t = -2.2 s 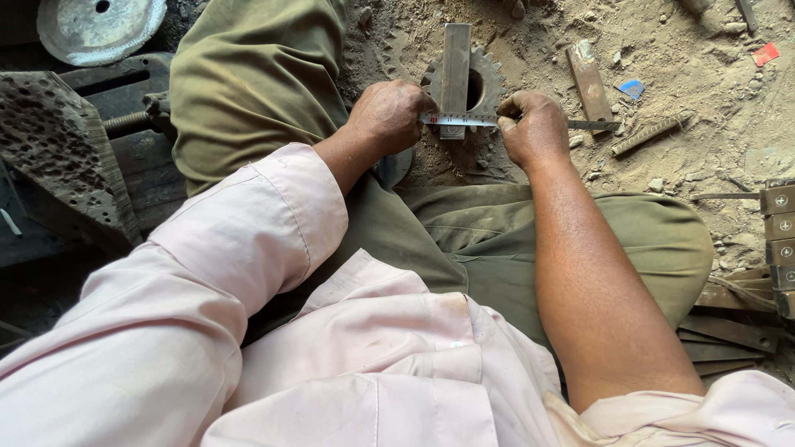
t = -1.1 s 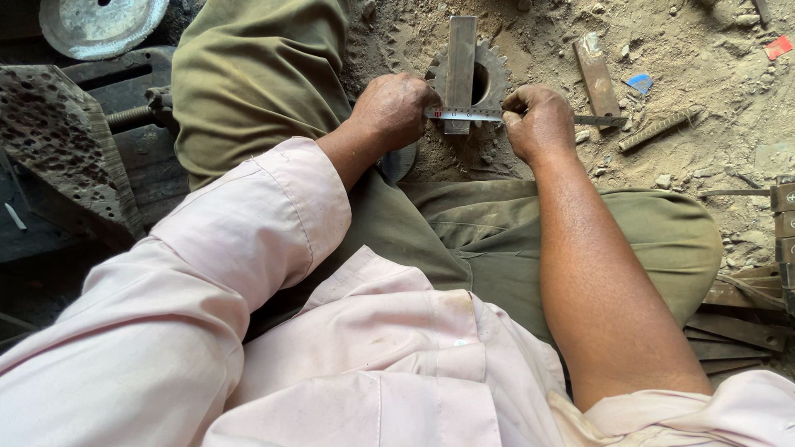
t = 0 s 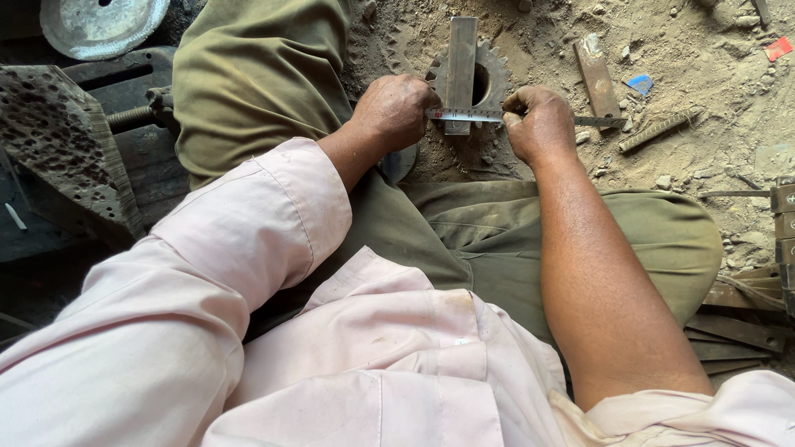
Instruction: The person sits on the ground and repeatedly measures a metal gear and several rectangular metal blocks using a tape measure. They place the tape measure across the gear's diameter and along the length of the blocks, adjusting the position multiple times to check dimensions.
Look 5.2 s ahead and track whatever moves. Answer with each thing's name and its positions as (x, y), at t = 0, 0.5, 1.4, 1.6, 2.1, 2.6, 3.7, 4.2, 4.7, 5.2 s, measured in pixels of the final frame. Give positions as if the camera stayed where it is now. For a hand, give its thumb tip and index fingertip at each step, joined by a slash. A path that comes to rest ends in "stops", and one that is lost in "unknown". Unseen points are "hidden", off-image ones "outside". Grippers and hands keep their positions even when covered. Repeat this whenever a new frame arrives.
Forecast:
steel tape measure: (491, 115) (492, 116) (492, 117) (492, 116) (492, 116) (531, 119) (529, 119) (525, 120) (527, 101) (504, 1)
flat rectangular metal bar: (461, 75) (461, 75) (461, 75) (461, 75) (461, 75) (461, 75) (461, 75) (461, 75) (461, 75) (468, 100)
left hand: (418, 110)/(439, 108) (417, 111)/(432, 108) (425, 114)/(448, 106) (426, 118)/(451, 109) (419, 122)/(447, 126) (422, 121)/(437, 127) (428, 125)/(438, 128) (430, 126)/(439, 130) (424, 112)/(443, 114) (424, 60)/(428, 50)
right hand: (506, 118)/(506, 113) (507, 118)/(506, 113) (505, 119)/(505, 112) (506, 120)/(506, 113) (506, 118)/(506, 113) (464, 135)/(471, 123) (463, 129)/(465, 131) (455, 137)/(461, 138) (500, 111)/(497, 109) (475, 133)/(485, 102)

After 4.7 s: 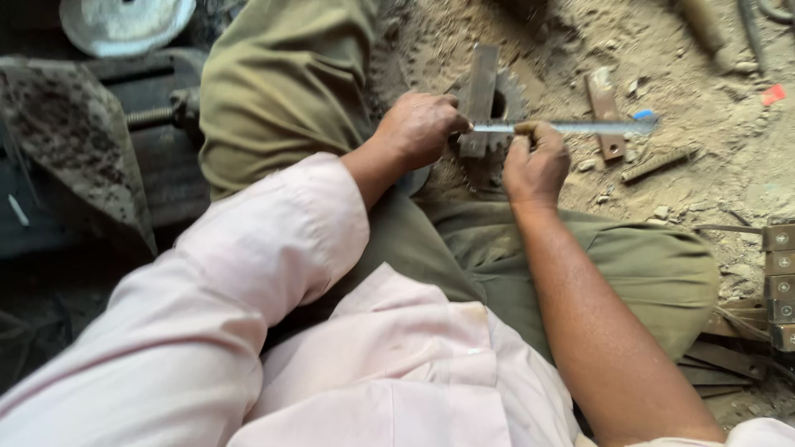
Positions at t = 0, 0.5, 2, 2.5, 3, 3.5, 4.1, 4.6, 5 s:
steel tape measure: (547, 127) (539, 29) (543, 125) (540, 127) (537, 124) (528, 118) (530, 118) (524, 115) (522, 115)
flat rectangular metal bar: (478, 101) (485, 118) (472, 112) stops
small white chalk piece: hidden hidden hidden hidden (553, 118) (538, 123) (541, 123) (511, 123) (511, 123)
left hand: (443, 126)/(462, 129) (454, 78)/(459, 68) (460, 94)/(472, 99) stops
right hand: (517, 132)/(513, 129) (489, 151)/(503, 121) (559, 121)/(564, 114) (555, 118)/(554, 118) (564, 123)/(559, 109) (532, 134)/(537, 123) (537, 135)/(543, 124) (508, 132)/(516, 134) (508, 129)/(515, 132)

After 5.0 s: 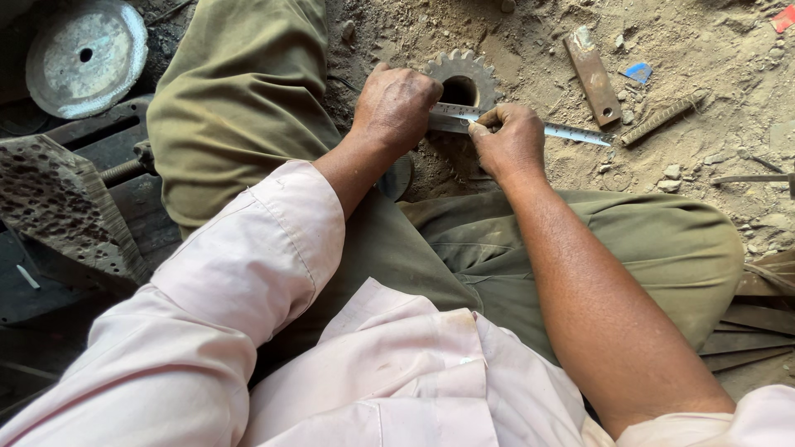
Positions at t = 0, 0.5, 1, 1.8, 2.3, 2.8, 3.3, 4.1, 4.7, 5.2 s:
steel tape measure: (478, 114) (474, 116) (470, 114) (496, 102) (497, 103) (497, 102) (419, 16) (554, 86) (578, 110) (547, 115)
flat rectangular metal bar: (435, 122) (435, 122) (435, 122) (435, 122) (435, 122) (435, 122) (424, 122) outside outside outside
left hand: (417, 105)/(427, 109) (417, 106)/(428, 109) (418, 105)/(428, 107) (408, 99)/(420, 99) (411, 99)/(424, 99) (411, 102)/(422, 101) (373, 58)/(384, 48) (464, 129)/(461, 123) (479, 123)/(479, 119) (506, 132)/(505, 93)
right hand: (471, 129)/(479, 131) (468, 129)/(477, 130) (467, 128)/(472, 131) (469, 127)/(473, 127) (465, 127)/(469, 128) (465, 133)/(467, 132) (453, 130)/(462, 100) outside outside (780, 242)/(791, 242)

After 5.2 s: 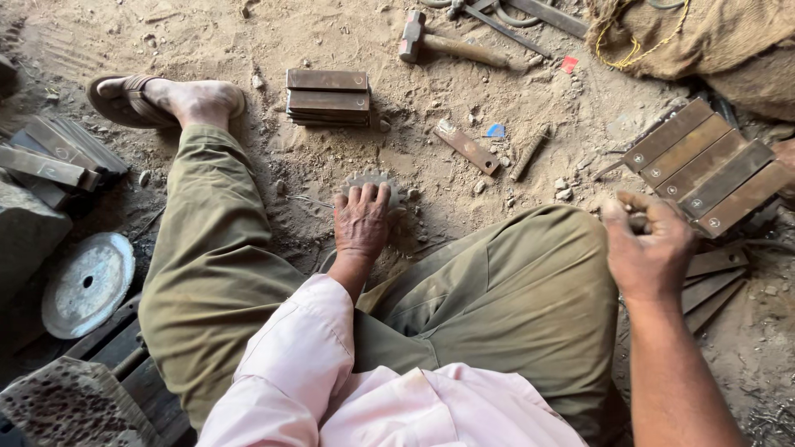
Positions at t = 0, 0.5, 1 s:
steel tape measure: (419, 186) (400, 199) (381, 212)
left hand: (399, 211)/(383, 186) (407, 228)/(389, 194) (392, 217)/(362, 195)
right hand: (613, 204)/(623, 200) (613, 239)/(614, 226) (576, 328)/(599, 288)

